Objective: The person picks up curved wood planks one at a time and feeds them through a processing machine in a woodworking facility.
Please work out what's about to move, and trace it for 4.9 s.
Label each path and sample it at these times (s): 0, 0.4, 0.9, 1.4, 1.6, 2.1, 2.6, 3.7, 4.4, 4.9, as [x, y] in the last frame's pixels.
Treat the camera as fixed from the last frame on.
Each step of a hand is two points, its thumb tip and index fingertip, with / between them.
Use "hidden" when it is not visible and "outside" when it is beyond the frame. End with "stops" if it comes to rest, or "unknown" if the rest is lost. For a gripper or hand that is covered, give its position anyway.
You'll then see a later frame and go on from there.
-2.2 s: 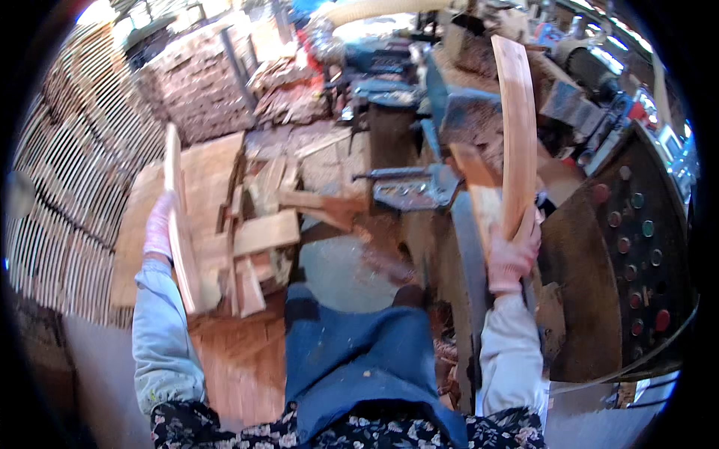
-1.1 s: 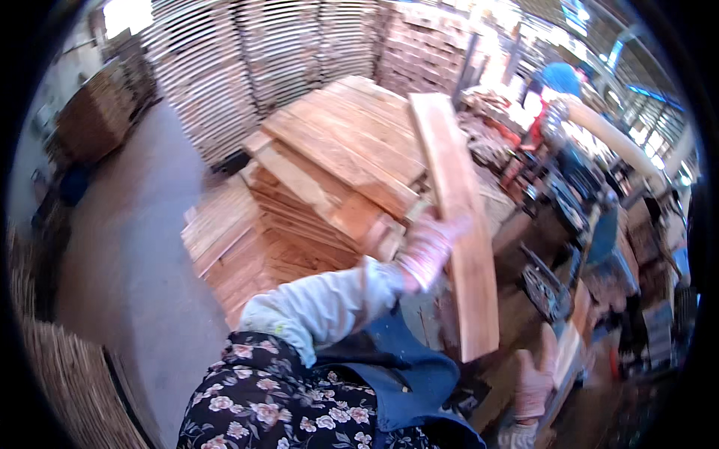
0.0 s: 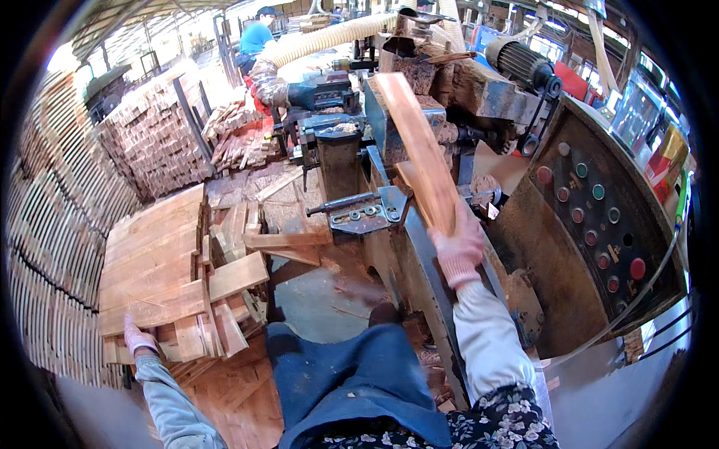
curved wood plank: [418, 152] [455, 273] [422, 202] [395, 174] [395, 174] hidden hidden hidden hidden hidden
curved wood plank: [152, 309] [149, 288] [210, 270] [460, 291] [490, 261] [432, 167] [465, 265] [404, 174] hidden hidden
curved wood plank: hidden hidden hidden [153, 260] [153, 260] [156, 260] [159, 240] [461, 278] [449, 194] [435, 224]
curved wood plank: hidden hidden hidden hidden hidden hidden [160, 215] [154, 221] [118, 251] [133, 308]
left hand: [127, 313]/[131, 311] [128, 293]/[134, 292] [187, 270]/[191, 259] [421, 276]/[418, 269] [305, 235]/[308, 226] [139, 264]/[144, 264] [143, 237]/[147, 239] [179, 209]/[182, 189] [122, 284]/[104, 282] [124, 294]/[131, 293]
right hand: [432, 234]/[462, 203] [473, 371]/[493, 339] [422, 263]/[430, 235] [477, 384]/[503, 345] [488, 358]/[521, 324] [448, 252]/[470, 215] [487, 351]/[493, 322] [486, 380]/[503, 350] [478, 293]/[495, 262] [476, 308]/[472, 284]

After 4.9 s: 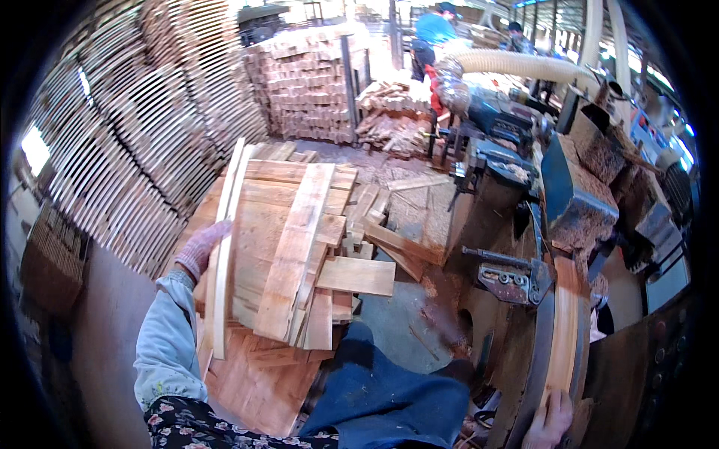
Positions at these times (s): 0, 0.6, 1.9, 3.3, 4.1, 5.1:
curved wood plank: [565, 323] [573, 293] hidden hidden hidden hidden
curved wood plank: [228, 241] [534, 313] [552, 382] hidden hidden hidden
curved wood plank: hidden hidden [219, 276] [619, 330] [552, 405] [560, 263]
curved wood plank: hidden hidden [243, 257] [249, 262] [252, 234] [542, 359]
left hand: [225, 223]/[232, 224] [542, 343]/[543, 326] [185, 269]/[193, 269] [245, 267]/[234, 260] [250, 241]/[251, 232] [526, 385]/[529, 366]
right hand: [542, 414]/[554, 390] [500, 442]/[548, 402] outside [550, 416]/[591, 403] outside outside/[540, 441]

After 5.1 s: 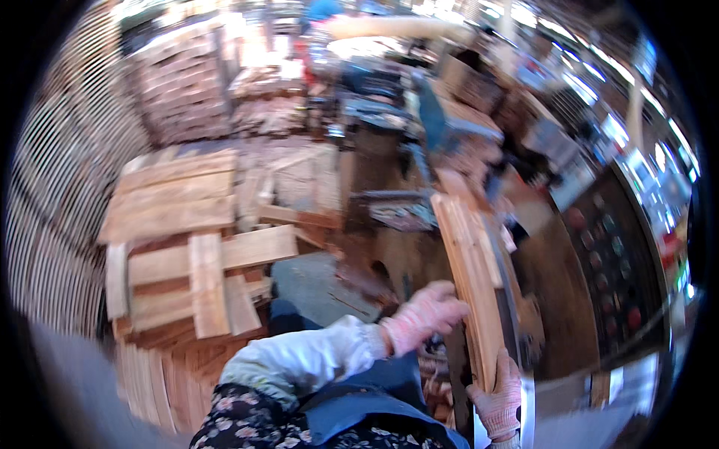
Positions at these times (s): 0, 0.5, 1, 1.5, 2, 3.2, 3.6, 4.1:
curved wood plank: [470, 281] [480, 289] [524, 287] [482, 207] [482, 262] hidden hidden hidden
curved wood plank: [169, 221] [169, 221] [164, 221] [166, 199] [169, 196] [520, 258] [506, 191] [488, 290]
curved wood plank: hidden hidden hidden hidden [175, 168] [187, 172] [142, 171] [135, 233]
left hand: [463, 303]/[459, 288] [185, 231]/[191, 224] [152, 222]/[151, 217] [150, 195]/[154, 195] [149, 190]/[153, 191] [187, 177]/[195, 149] [148, 194]/[131, 193] [138, 225]/[131, 226]
right hand: [472, 390]/[504, 352] [478, 380]/[512, 348] [497, 377]/[531, 353] [481, 293]/[509, 264] [488, 333]/[497, 315] [507, 366]/[538, 345] [502, 284]/[525, 262] [492, 380]/[506, 363]

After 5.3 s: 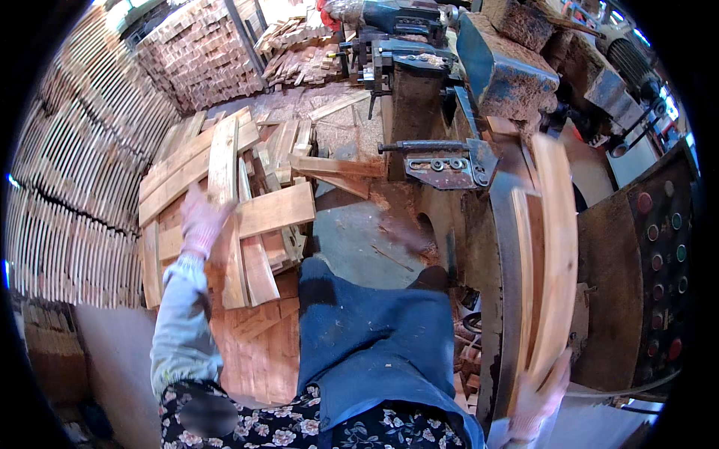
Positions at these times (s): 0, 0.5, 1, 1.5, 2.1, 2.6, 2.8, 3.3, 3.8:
curved wood plank: [556, 258] [530, 130] [539, 264] [536, 199] [512, 141] hidden hidden hidden hidden
curved wood plank: [225, 208] [229, 199] [242, 229] [308, 146] [535, 301] [593, 159] [566, 148] [530, 259] [528, 190]
curved wood plank: hidden hidden [197, 150] [197, 150] [197, 150] [197, 148] [194, 152] [213, 159] [340, 178]
left hand: [234, 203]/[196, 185] [235, 218]/[208, 188] [217, 250]/[212, 196] [316, 195]/[302, 158] [390, 155]/[368, 113] [215, 145]/[197, 138] [212, 153]/[195, 146] [210, 201]/[190, 175] [337, 140]/[359, 154]
right hand: [532, 376]/[569, 349] [525, 240]/[560, 210] [520, 375]/[540, 351] [490, 236]/[505, 203] [503, 406]/[542, 385] [557, 264]/[589, 245] [548, 258]/[577, 233] [524, 364]/[541, 343] [481, 259]/[499, 218]

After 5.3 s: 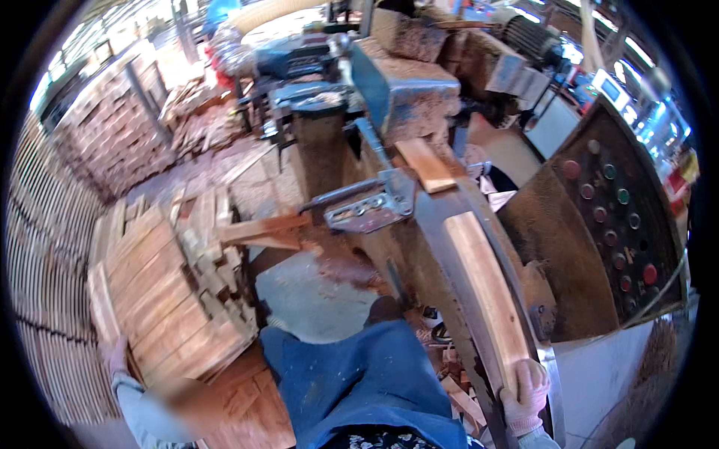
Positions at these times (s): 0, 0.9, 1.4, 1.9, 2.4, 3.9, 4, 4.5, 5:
curved wood plank: [489, 292] [450, 184] hidden hidden hidden hidden hidden hidden hidden
curved wood plank: [104, 312] [170, 297] [494, 305] [488, 151] [486, 290] [444, 192] [434, 196] [434, 196] hidden
curved wood plank: hidden hidden [189, 384] [182, 363] [179, 352] [212, 350] [244, 336] [499, 298] [467, 136]
curved wood plank: hidden hidden hidden hidden hidden hidden [137, 337] [137, 337] [153, 303]
left hand: [126, 332]/[103, 333] [171, 305]/[180, 295] [432, 295]/[402, 253] [151, 373]/[152, 366] [158, 365]/[149, 358] [190, 331]/[199, 320] [250, 305]/[261, 298] [448, 299]/[432, 279] [150, 320]/[150, 310]
right hand: [506, 390]/[521, 364] [337, 299]/[333, 261] [492, 390]/[523, 352] [480, 259]/[514, 235] [502, 381]/[531, 345] [468, 241]/[466, 222] [452, 274]/[445, 239] [517, 385]/[537, 354] [472, 245]/[504, 216]

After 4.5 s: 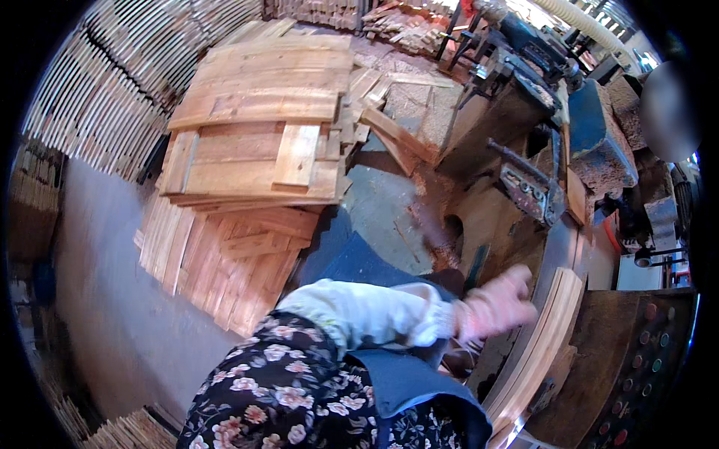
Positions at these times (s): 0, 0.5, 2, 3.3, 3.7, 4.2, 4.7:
curved wood plank: [539, 346] [616, 217] [590, 228] hidden hidden hidden hidden
curved wood plank: [253, 109] [270, 105] [557, 228] [542, 323] [591, 263] [598, 234] hidden
curved wood plank: hidden hidden [308, 40] [347, 54] [386, 33] [561, 261] [606, 295]
left hand: [524, 310]/[524, 285] [247, 118]/[253, 112] [525, 280]/[521, 265] [270, 118]/[267, 73] [279, 95]/[279, 83] [558, 278]/[551, 243] [359, 126]/[339, 90]
right hand: [483, 426]/[518, 415] [555, 291]/[587, 294] [487, 347]/[537, 319] [476, 407]/[514, 398] [540, 313]/[556, 304] [486, 374]/[533, 344] [532, 361]/[567, 368]

